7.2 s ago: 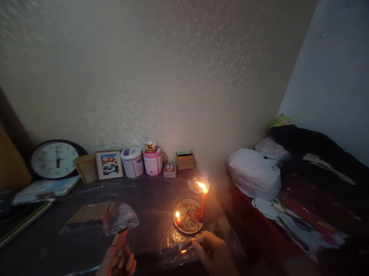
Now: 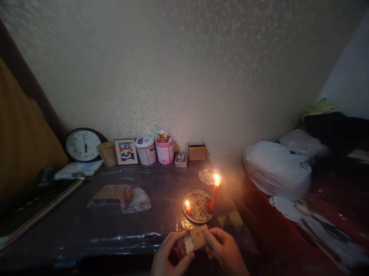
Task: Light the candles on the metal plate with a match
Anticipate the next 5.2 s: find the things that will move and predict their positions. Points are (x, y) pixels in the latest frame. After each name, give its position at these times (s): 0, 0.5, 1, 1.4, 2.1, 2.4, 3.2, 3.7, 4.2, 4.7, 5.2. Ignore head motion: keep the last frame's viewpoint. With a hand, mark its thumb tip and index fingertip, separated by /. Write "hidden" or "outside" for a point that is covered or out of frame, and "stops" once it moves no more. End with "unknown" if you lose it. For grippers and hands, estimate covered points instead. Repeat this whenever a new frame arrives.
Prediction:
small brown matchbox: (195, 240) (193, 242) (189, 246) (193, 255) (194, 253) (193, 253) (195, 258) stops
left hand: (190, 252)/(188, 235) (187, 243)/(185, 230) (184, 241)/(181, 225) (192, 252)/(191, 235) (194, 259)/(194, 238) (195, 261)/(195, 238) (197, 260)/(197, 240) stops
right hand: (202, 229)/(205, 243) (199, 236)/(197, 234) (191, 249)/(194, 253) (200, 244)/(198, 254) (200, 251)/(191, 254) (200, 253)/(190, 256) (198, 254)/(197, 262) (198, 251)/(198, 261) (198, 251)/(197, 261) (199, 252)/(198, 259) (197, 252)/(197, 258)

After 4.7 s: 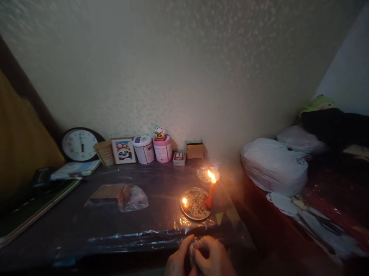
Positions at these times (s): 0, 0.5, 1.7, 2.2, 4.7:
small brown matchbox: (193, 256) (192, 256) (193, 258) (199, 258) (181, 243)
fresh wooden match: hidden hidden (194, 246) (201, 237) (191, 257)
left hand: (194, 255)/(194, 237) (195, 256)/(194, 237) (196, 261)/(197, 240) (201, 263)/(201, 242) unknown
right hand: (196, 248)/(195, 255) (195, 248)/(195, 254) (199, 248)/(198, 259) (202, 231)/(202, 240) (193, 250)/(191, 252)

